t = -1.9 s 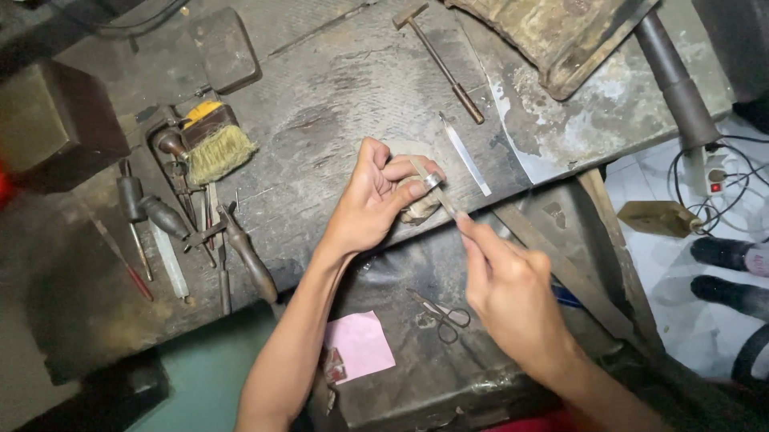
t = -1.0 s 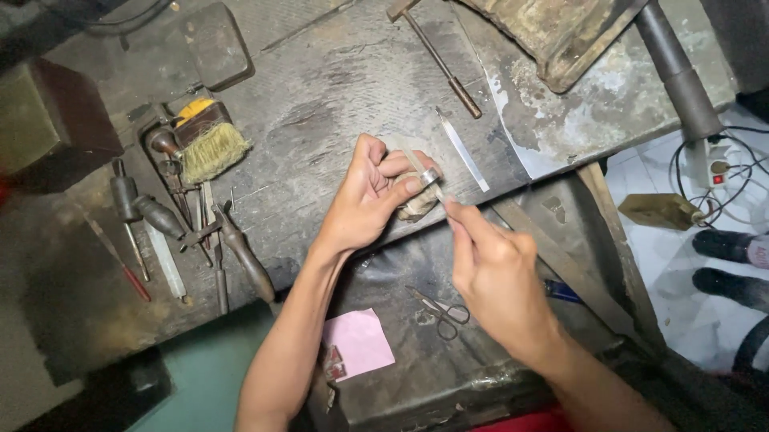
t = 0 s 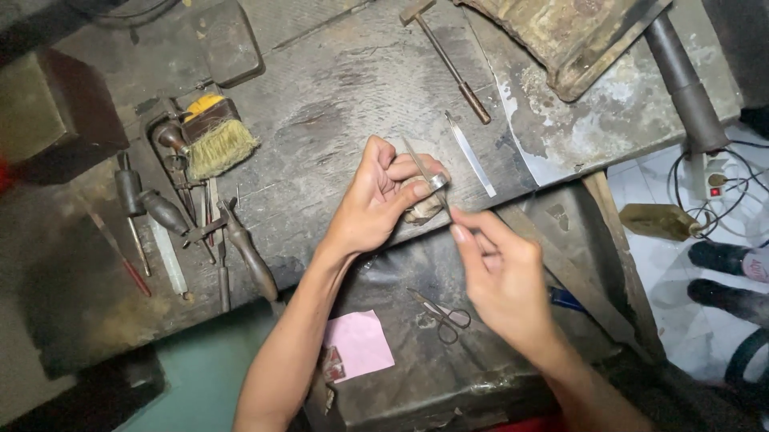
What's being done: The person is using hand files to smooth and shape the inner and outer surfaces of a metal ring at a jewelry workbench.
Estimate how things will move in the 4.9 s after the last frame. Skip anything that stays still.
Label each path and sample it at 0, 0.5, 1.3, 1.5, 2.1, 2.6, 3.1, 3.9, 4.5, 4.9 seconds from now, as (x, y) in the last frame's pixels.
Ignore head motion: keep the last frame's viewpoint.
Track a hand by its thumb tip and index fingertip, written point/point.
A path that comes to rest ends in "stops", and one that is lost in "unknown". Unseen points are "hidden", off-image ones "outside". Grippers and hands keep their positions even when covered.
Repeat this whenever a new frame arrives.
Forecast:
red-handled needle file: (446, 205) (470, 243) (454, 216) (463, 219) (444, 188) (456, 217) (467, 246) (445, 197) stops
right hand: (462, 231)/(446, 218) (483, 269)/(469, 259) (476, 248)/(458, 236) (483, 252)/(467, 239) (456, 217)/(448, 199) (466, 255)/(454, 231) (484, 275)/(466, 263) (458, 231)/(450, 200) (469, 238)/(454, 207) (466, 232)/(456, 203)

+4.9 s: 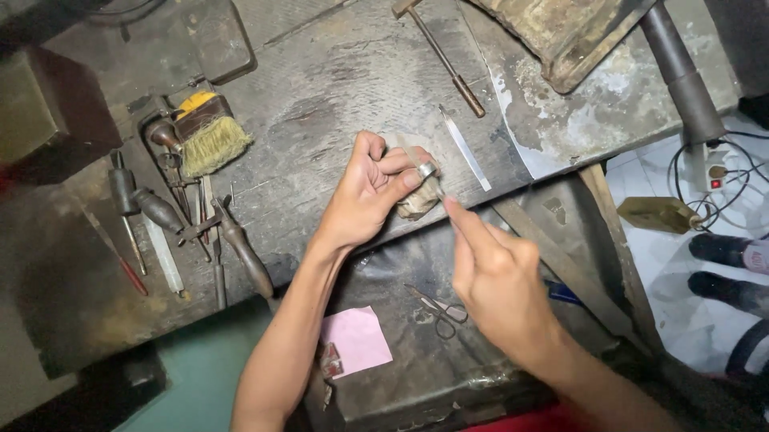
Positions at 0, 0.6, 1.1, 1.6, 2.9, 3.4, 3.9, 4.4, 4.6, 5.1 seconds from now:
red-handled needle file: (441, 194) (445, 207) (463, 235) (448, 213) (444, 200) (446, 208) (473, 239) (471, 227) (437, 181) (449, 201)
right hand: (460, 229)/(450, 199) (462, 243)/(451, 216) (484, 271)/(471, 249) (462, 246)/(455, 221) (461, 235)/(453, 208) (468, 248)/(452, 227) (495, 278)/(478, 259) (493, 257)/(482, 236) (455, 212)/(444, 187) (470, 237)/(455, 225)

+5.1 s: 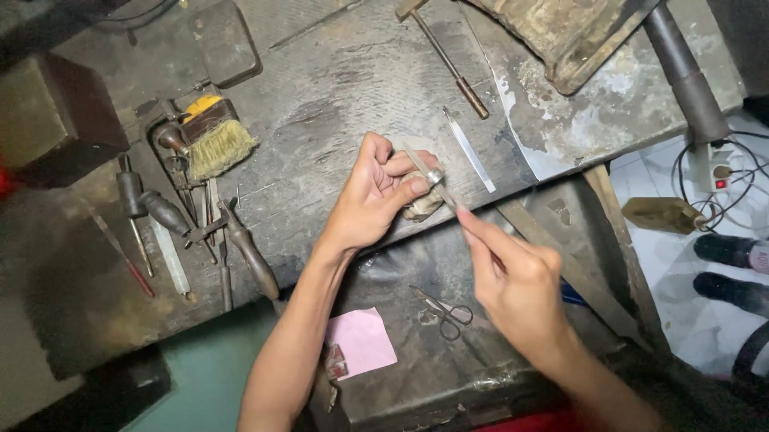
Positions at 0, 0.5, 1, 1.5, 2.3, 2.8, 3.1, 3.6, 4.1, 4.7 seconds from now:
red-handled needle file: (452, 204) (439, 188) (448, 197) (476, 238) (466, 226) (473, 238) (457, 217) (476, 246) (468, 227) (443, 187)
right hand: (473, 239)/(459, 227) (460, 218)/(442, 207) (467, 230)/(454, 205) (499, 276)/(483, 251) (486, 267)/(474, 238) (490, 277)/(480, 248) (473, 257)/(460, 232) (492, 285)/(479, 260) (487, 268)/(471, 239) (459, 221)/(447, 197)

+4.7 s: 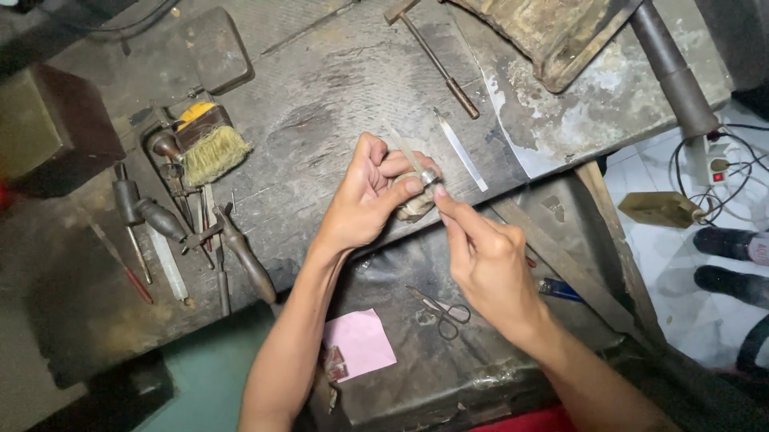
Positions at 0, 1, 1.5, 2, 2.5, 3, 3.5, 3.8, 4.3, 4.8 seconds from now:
red-handled needle file: (433, 186) (464, 242) (466, 245) (456, 221) (445, 204) (437, 189) (455, 219) (429, 186) (446, 206) (461, 237)
right hand: (449, 219)/(437, 195) (478, 278)/(460, 264) (478, 280)/(465, 263) (469, 254)/(457, 236) (466, 240)/(447, 207) (462, 229)/(439, 195) (471, 263)/(455, 228) (448, 215)/(427, 211) (466, 243)/(445, 212) (474, 274)/(462, 270)

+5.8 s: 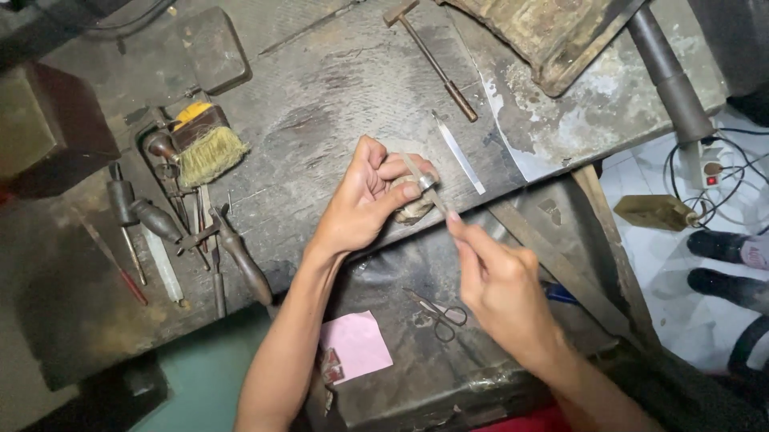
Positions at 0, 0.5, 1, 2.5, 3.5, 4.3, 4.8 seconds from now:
red-handled needle file: (445, 211) (435, 194) (432, 198) (435, 203) (461, 248) (467, 244) (465, 228)
right hand: (462, 244)/(447, 220) (452, 225)/(434, 213) (451, 230)/(431, 219) (450, 236)/(432, 209) (475, 285)/(461, 275) (484, 279)/(468, 263) (486, 259)/(471, 248)

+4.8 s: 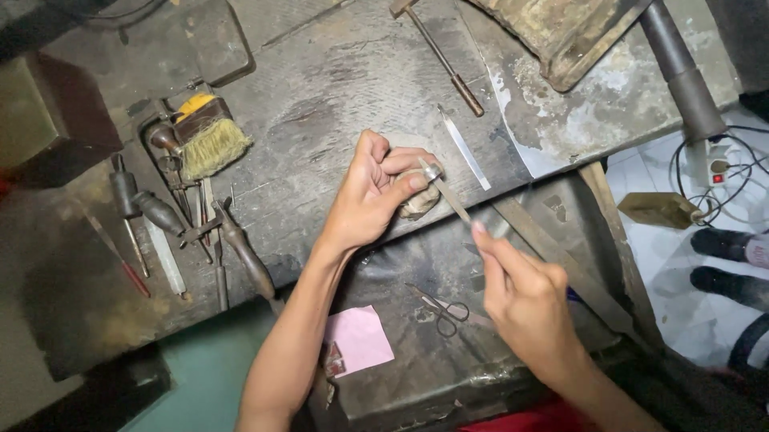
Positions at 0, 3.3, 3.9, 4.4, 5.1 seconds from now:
silver metal ring: (433, 172) (394, 200) (426, 217) (435, 222) (439, 223)
red-handled needle file: (469, 221) (395, 132) stops
left hand: (421, 178)/(389, 161) (395, 217)/(383, 187) (427, 230)/(419, 209) (425, 224)/(416, 203) (433, 232)/(419, 198)
right hand: (488, 253)/(474, 242) outside (447, 225)/(446, 203) (445, 225)/(448, 206) (457, 224)/(460, 208)

